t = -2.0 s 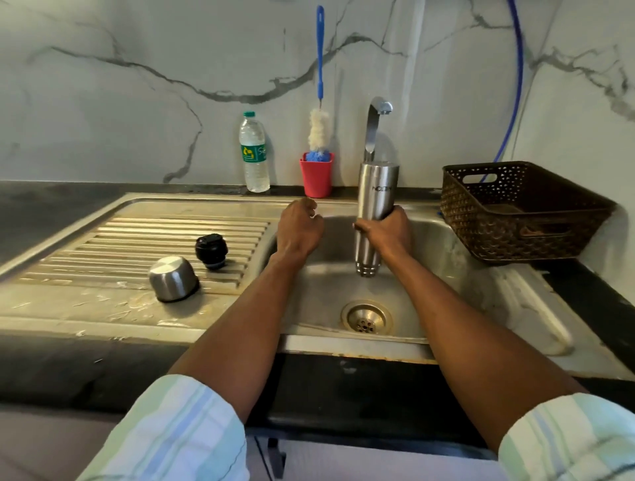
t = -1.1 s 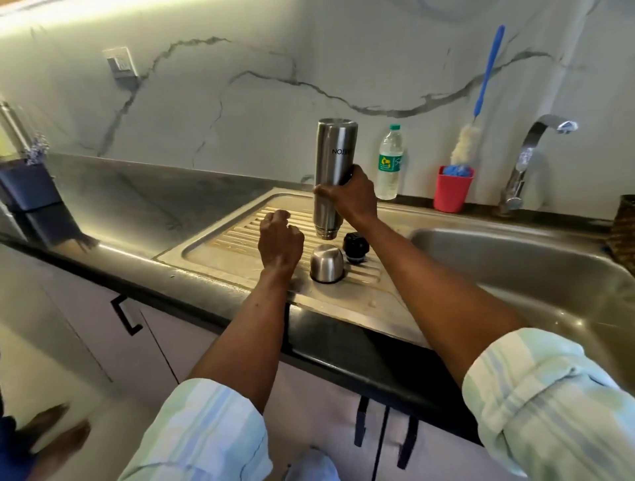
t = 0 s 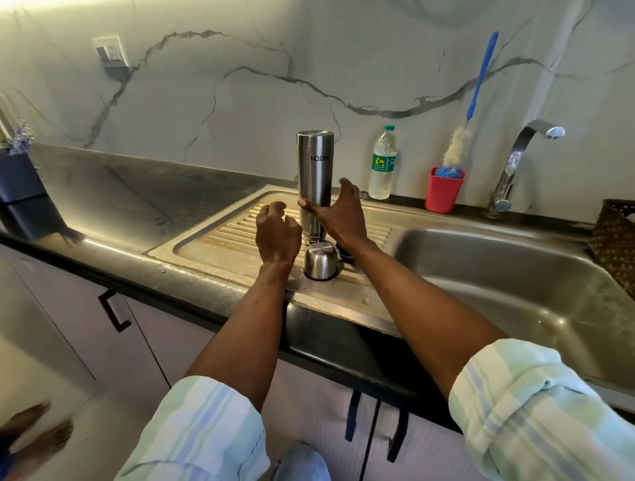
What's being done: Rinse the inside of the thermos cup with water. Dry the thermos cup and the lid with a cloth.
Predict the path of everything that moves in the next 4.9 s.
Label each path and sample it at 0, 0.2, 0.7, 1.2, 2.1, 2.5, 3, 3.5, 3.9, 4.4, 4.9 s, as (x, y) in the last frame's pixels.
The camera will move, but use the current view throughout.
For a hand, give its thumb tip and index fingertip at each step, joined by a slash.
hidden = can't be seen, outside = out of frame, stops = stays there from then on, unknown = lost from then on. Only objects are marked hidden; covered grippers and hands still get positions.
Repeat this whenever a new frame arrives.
stainless steel thermos flask: (315, 183) (315, 183) (315, 183) (315, 183) (315, 183) (315, 183) (315, 183) (315, 183) (317, 183) (367, 153) (494, 248)
red checkered cloth: hidden hidden hidden hidden hidden outside (594, 213) (389, 210) (390, 203) (461, 187) (575, 226)
left hand: (284, 217)/(283, 206) (293, 213)/(294, 201) (526, 245)/(526, 221) outside outside outside/(634, 248) (512, 231)/(510, 216) (322, 193)/(301, 183) (337, 200)/(306, 183) (393, 153)/(366, 147) (499, 221)/(505, 250)
right hand: (299, 200)/(340, 181) (331, 210)/(358, 191) (575, 211)/(565, 203) outside outside outside (602, 209)/(594, 208) (398, 202)/(395, 194) (391, 199)/(392, 194) (461, 178)/(464, 177) (564, 216)/(569, 216)

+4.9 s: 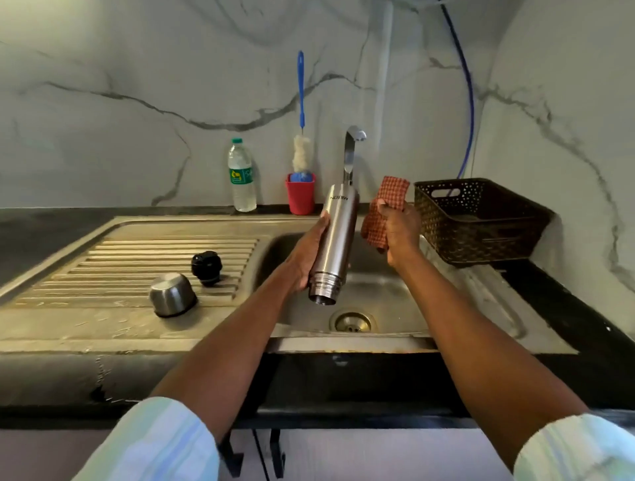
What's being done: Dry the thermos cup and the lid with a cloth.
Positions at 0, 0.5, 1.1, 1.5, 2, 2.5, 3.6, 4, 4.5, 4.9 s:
stainless steel thermos flask: (334, 241) (307, 242) (328, 247) (323, 249) (289, 231) (308, 235) (288, 226) (341, 238) (288, 220) (323, 235)
red checkered cloth: (384, 210) (301, 225) (346, 196) (331, 202) (291, 232) (307, 223) (287, 235) (366, 189) (284, 235) (333, 200)
left hand: (331, 217)/(344, 240) (304, 217)/(322, 230) (325, 222)/(336, 243) (320, 223)/(333, 243) (282, 211)/(307, 223) (302, 213)/(323, 224) (283, 213)/(305, 222) (346, 236)/(354, 251) (281, 215)/(301, 221) (329, 222)/(341, 235)
right hand: (376, 203)/(378, 203) (304, 236)/(300, 206) (340, 206)/(348, 185) (327, 209)/(331, 191) (292, 241)/(292, 213) (304, 231)/(306, 204) (288, 245)/(286, 216) (359, 193)/(368, 179) (284, 247)/(280, 218) (330, 207)/(338, 183)

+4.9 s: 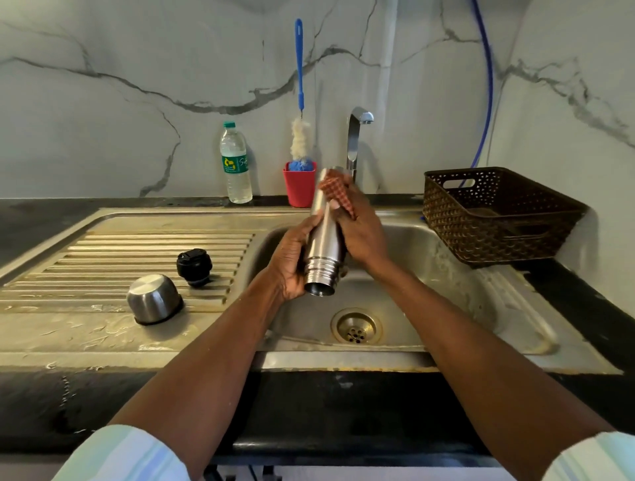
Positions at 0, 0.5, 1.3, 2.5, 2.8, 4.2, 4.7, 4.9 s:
stainless steel thermos flask: (325, 232) (308, 228) (336, 241) (318, 228) (295, 222) (343, 236) (304, 216) (291, 214)
red checkered cloth: (336, 191) (301, 220) (355, 188) (312, 212) (297, 215) (356, 190) (296, 227) (282, 233)
left hand: (332, 217)/(345, 232) (301, 214)/(324, 223) (330, 212)/(354, 237) (313, 218)/(330, 225) (296, 210)/(312, 217) (346, 225)/(351, 239) (293, 218)/(317, 219) (283, 209)/(303, 214)
right hand: (333, 200)/(342, 173) (297, 233)/(298, 200) (346, 195)/(351, 177) (309, 222)/(309, 196) (292, 226)/(295, 199) (353, 192)/(361, 178) (288, 235)/(291, 212) (276, 241)/(278, 211)

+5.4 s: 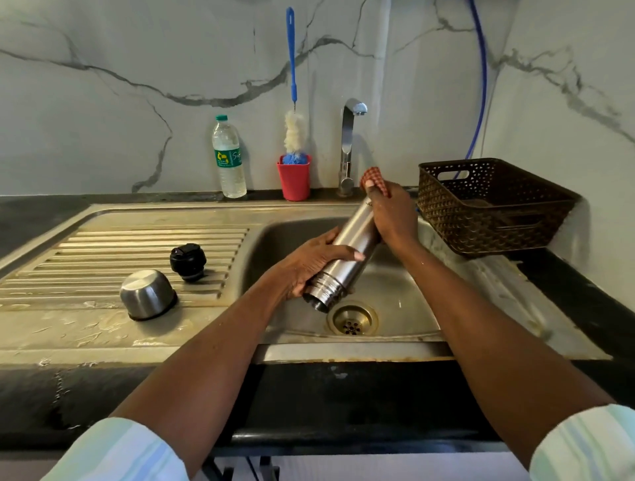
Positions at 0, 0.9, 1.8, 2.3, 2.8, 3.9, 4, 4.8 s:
stainless steel thermos flask: (350, 248) (344, 231) (273, 201) (271, 211) (263, 227) (282, 212) (292, 210) (316, 233)
red checkered cloth: (374, 181) (392, 194) (306, 228) (302, 232) (299, 242) (323, 249) (324, 243) (322, 224)
left hand: (362, 262)/(355, 236) (350, 265)/(329, 220) (294, 206)/(293, 209) (297, 194)/(288, 210) (298, 205)/(287, 222) (293, 199)/(286, 203) (298, 197)/(294, 200) (314, 202)/(328, 216)
right hand: (369, 181)/(368, 186) (389, 168)/(368, 181) (285, 223)/(297, 221) (301, 263)/(313, 208) (303, 272)/(305, 216) (309, 229)/(302, 241) (315, 211)/(306, 227) (316, 195)/(311, 206)

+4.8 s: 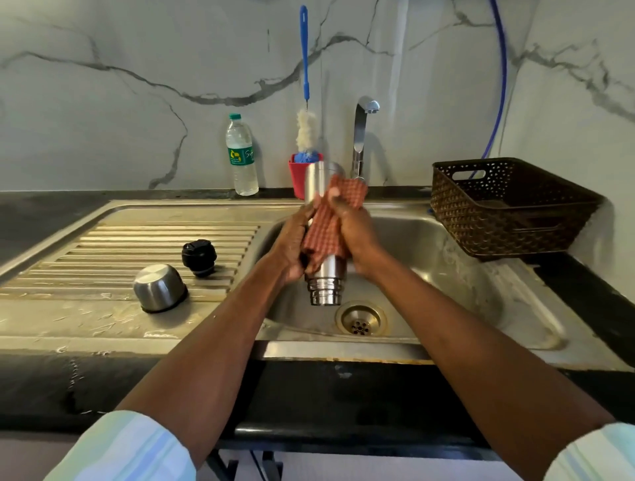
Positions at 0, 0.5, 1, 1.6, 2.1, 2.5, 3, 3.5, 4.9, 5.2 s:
stainless steel thermos flask: (324, 232) (339, 249) (281, 209) (327, 191) (340, 229) (333, 208) (299, 188) (300, 197) (100, 210) (100, 210)
red checkered cloth: (330, 223) (364, 199) (316, 246) (384, 212) (385, 198) (351, 220) (340, 255) (348, 241) (205, 223) (206, 226)
left hand: (323, 200)/(338, 215) (345, 216)/(354, 238) (275, 188)/(273, 194) (346, 231)/(299, 166) (352, 249)/(332, 225) (337, 210)/(332, 207) (327, 199)/(291, 191) (324, 202)/(291, 194) (127, 207)/(100, 207) (125, 205)/(78, 209)
right hand: (325, 194)/(320, 204) (353, 185)/(358, 184) (301, 229)/(301, 240) (363, 214)/(370, 204) (370, 190)/(378, 188) (360, 189)/(334, 204) (330, 233)/(323, 242) (339, 236)/(337, 232) (191, 223)/(197, 210) (192, 226)/(196, 214)

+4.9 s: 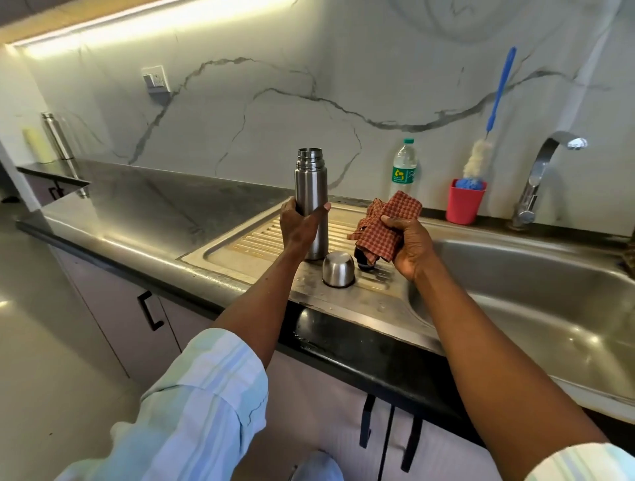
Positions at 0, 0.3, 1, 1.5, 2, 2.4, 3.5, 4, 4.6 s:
steel thermos cup lid: (338, 269) (338, 269) (373, 246) (534, 265) (530, 262) (532, 255) (543, 248) (519, 255) (525, 251)
red checkered cloth: (385, 227) (386, 230) (462, 228) (581, 251) (550, 243) (542, 238) (556, 269) (536, 266) (533, 239)
left hand: (331, 204)/(308, 201) (332, 203)/(295, 200) (390, 261)/(364, 241) (554, 277)/(530, 255) (537, 260)/(528, 255) (527, 258)/(540, 261) (534, 245)/(541, 237) (514, 244)/(519, 243) (517, 249)/(523, 248)
right hand: (377, 225)/(378, 216) (378, 228)/(378, 218) (451, 229)/(458, 217) (563, 255)/(560, 255) (548, 238)/(530, 248) (544, 235)/(522, 248) (558, 230)/(534, 240) (528, 240)/(517, 240) (507, 258)/(526, 228)

